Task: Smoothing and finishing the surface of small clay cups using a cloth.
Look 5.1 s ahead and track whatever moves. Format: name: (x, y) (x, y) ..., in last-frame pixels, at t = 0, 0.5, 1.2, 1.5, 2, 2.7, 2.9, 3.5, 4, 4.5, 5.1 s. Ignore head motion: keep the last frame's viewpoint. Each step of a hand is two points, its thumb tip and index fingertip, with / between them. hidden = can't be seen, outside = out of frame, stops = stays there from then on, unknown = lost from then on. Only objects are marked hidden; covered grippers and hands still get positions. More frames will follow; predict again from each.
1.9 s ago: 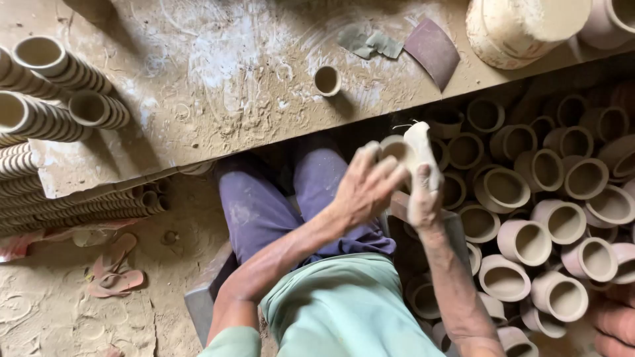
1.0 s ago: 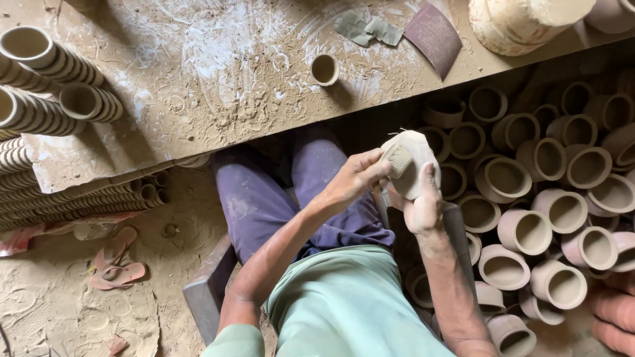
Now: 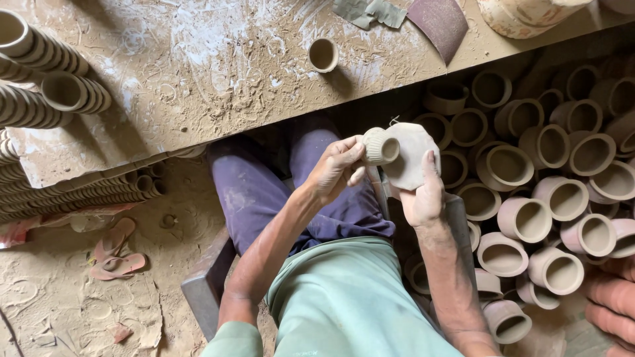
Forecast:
small ribbed clay cup: (381, 148) (390, 151) (400, 150) (398, 160) (381, 155) (374, 158) (373, 162) (371, 176) (379, 173) (370, 168) (362, 156)
octagonal sanding pad with green back: (411, 156) (412, 156) (416, 157) (410, 154) (411, 160) (411, 155) (410, 156) (410, 160) (423, 156) (420, 78) (376, 63)
left hand: (361, 141)/(373, 149) (370, 145)/(385, 150) (390, 169)/(395, 159) (399, 186)/(388, 143) (387, 174)/(378, 138) (366, 168)/(378, 140) (360, 160)/(380, 143) (366, 164)/(379, 162) (377, 189)/(383, 153) (370, 183)/(372, 150) (363, 169)/(364, 140)
right hand: (432, 152)/(406, 136) (430, 154)/(407, 136) (436, 157)/(410, 139) (439, 152)/(402, 139) (435, 156)/(406, 141) (429, 152)/(415, 138) (428, 153)/(415, 140) (432, 157)/(417, 144) (445, 153)/(432, 136) (407, 89)/(416, 66) (368, 89)/(370, 44)

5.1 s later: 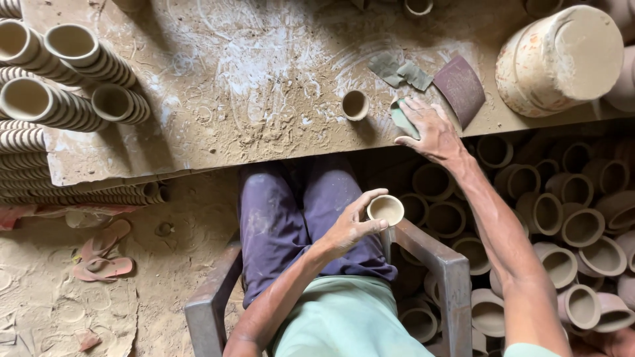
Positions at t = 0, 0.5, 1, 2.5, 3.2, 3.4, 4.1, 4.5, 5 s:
small ribbed clay cup: (385, 210) (380, 199) (374, 197) (370, 211) (398, 234) (398, 224) (383, 231) (387, 226) (386, 223)
small grey-green cloth scrap: (387, 69) (387, 69) (381, 63) (414, 209) (414, 190) (456, 206) (396, 251) (414, 232) (411, 251)
left hand: (386, 225)/(387, 193) (381, 212)/(381, 183) (376, 210)/(376, 179) (388, 219)/(391, 200) (407, 212)/(408, 216) (385, 205)/(406, 195) (384, 209)/(402, 210) (385, 205)/(400, 210) (387, 201)/(392, 212)
right hand: (395, 142)/(403, 102) (392, 115)/(386, 97) (384, 77)/(378, 45) (424, 211)/(423, 200) (408, 214)/(397, 208) (455, 217)/(451, 199) (398, 245)/(383, 235) (420, 241)/(415, 234) (389, 247)/(385, 229)

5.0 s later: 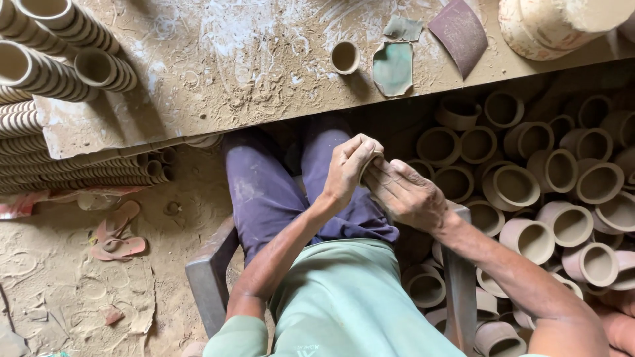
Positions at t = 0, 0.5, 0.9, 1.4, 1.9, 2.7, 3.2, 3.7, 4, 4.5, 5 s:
small ribbed clay cup: (372, 167) (384, 159) (381, 149) (399, 172) (407, 181) (414, 161) (415, 171) (421, 157) (422, 159) (416, 174) (423, 161)
small grey-green cloth scrap: (394, 187) (391, 206) (401, 161) (482, 175) hidden hidden (426, 185) (426, 180) (446, 205) (430, 183) (435, 210)
left hand: (370, 143)/(377, 156) (382, 135)/(391, 148) (377, 126)/(390, 134) (391, 142)/(412, 159) (399, 162)/(416, 168) (414, 139)/(424, 151) (410, 158)/(422, 152) (419, 144)/(424, 146) (418, 135)/(430, 133) (420, 172)/(434, 156) (424, 137)/(429, 149)
right hand: (374, 187)/(368, 169) (391, 178)/(378, 166) (423, 155)/(402, 158) (502, 189)/(491, 164) (411, 195)/(406, 185) (400, 178)/(407, 162) (425, 183)/(408, 192) (423, 180)/(406, 184) (423, 173)/(421, 166) (447, 163)/(419, 169) (406, 185)/(409, 176)

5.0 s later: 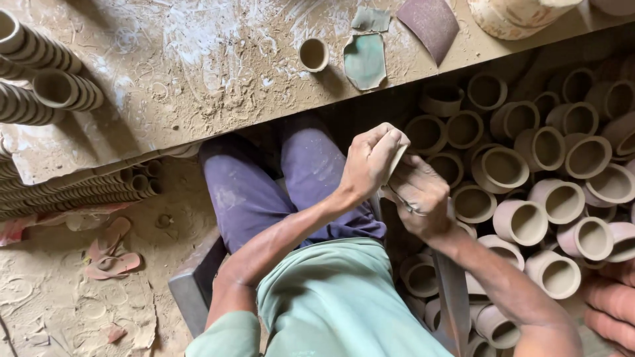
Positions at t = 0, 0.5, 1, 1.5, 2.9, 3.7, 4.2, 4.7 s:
small ribbed clay cup: (396, 159) (397, 162) (401, 158) (402, 164) (394, 182) (382, 196) (382, 179) (375, 161)
small grey-green cloth scrap: (410, 207) hidden hidden hidden (455, 176) hidden hidden (417, 171)
left hand: (395, 135)/(402, 145) (395, 139)/(405, 148) (396, 140)/(403, 147) (412, 153)/(413, 139) (381, 167)/(402, 169) (379, 165)/(397, 186) (377, 150)/(392, 170) (369, 128)/(387, 155)
right hand: (380, 185)/(382, 176) (383, 186)/(392, 170) (380, 183)/(395, 172) (391, 186)/(397, 178) (462, 184)/(456, 166) (401, 201)/(383, 191) (392, 187)/(383, 175) (436, 179)/(414, 164)

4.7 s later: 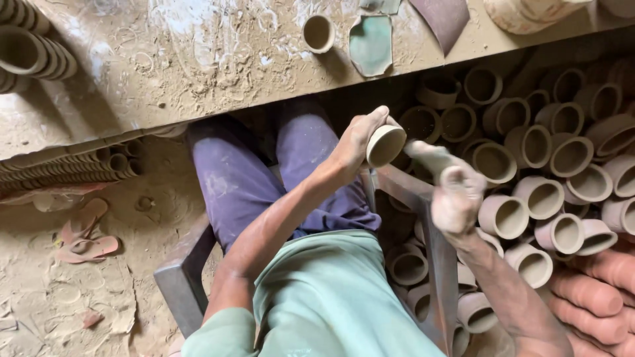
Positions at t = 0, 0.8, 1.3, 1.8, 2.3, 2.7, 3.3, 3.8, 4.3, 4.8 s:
small ribbed clay cup: (385, 145) (395, 159) (406, 158) (382, 146) (388, 157) (388, 149) (391, 148) (379, 128) (390, 147) (397, 133)
small grey-green cloth scrap: (433, 159) (400, 170) (408, 156) (416, 141) hidden hidden hidden (427, 150) (384, 167) (393, 147)
left hand: (382, 107)/(398, 139) (395, 156)/(405, 133) (404, 147)/(408, 146) (383, 109)/(401, 134) (392, 120)/(407, 146) (392, 112)/(400, 138) (397, 113)/(409, 139) (374, 87)/(397, 109) (389, 120)/(403, 134) (395, 117)/(400, 113)
right hand: (454, 169)/(429, 151) (400, 181)/(384, 187) (400, 182)/(389, 189) (397, 171)/(395, 156) (376, 177)/(377, 160) (389, 190)/(371, 166) (386, 170)/(381, 150) (439, 158)/(403, 139) (381, 157)/(376, 142) (407, 143)/(387, 134)

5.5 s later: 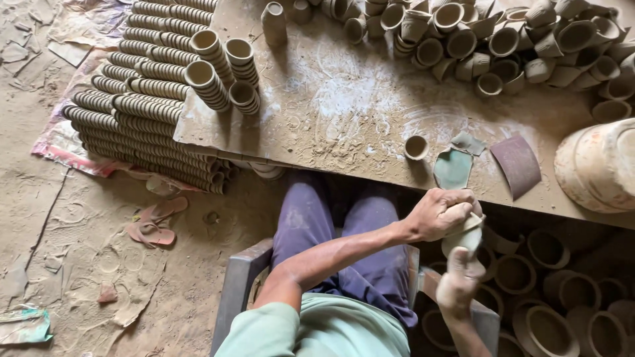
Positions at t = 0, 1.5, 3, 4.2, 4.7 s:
small ribbed clay cup: (466, 225) (465, 230) (469, 226) (435, 260) (420, 259)
small grey-green cloth scrap: (462, 244) hidden (468, 242) (494, 274) (493, 282)
left hand: (466, 212)/(475, 215) (471, 220)/(477, 213) (489, 218)/(481, 205) (427, 229)/(451, 254) (423, 235)/(442, 254)
right hand: (461, 254)/(447, 253) (456, 244)/(445, 232) (488, 242)/(471, 220) (485, 280)/(494, 268) (485, 289)/(490, 275)

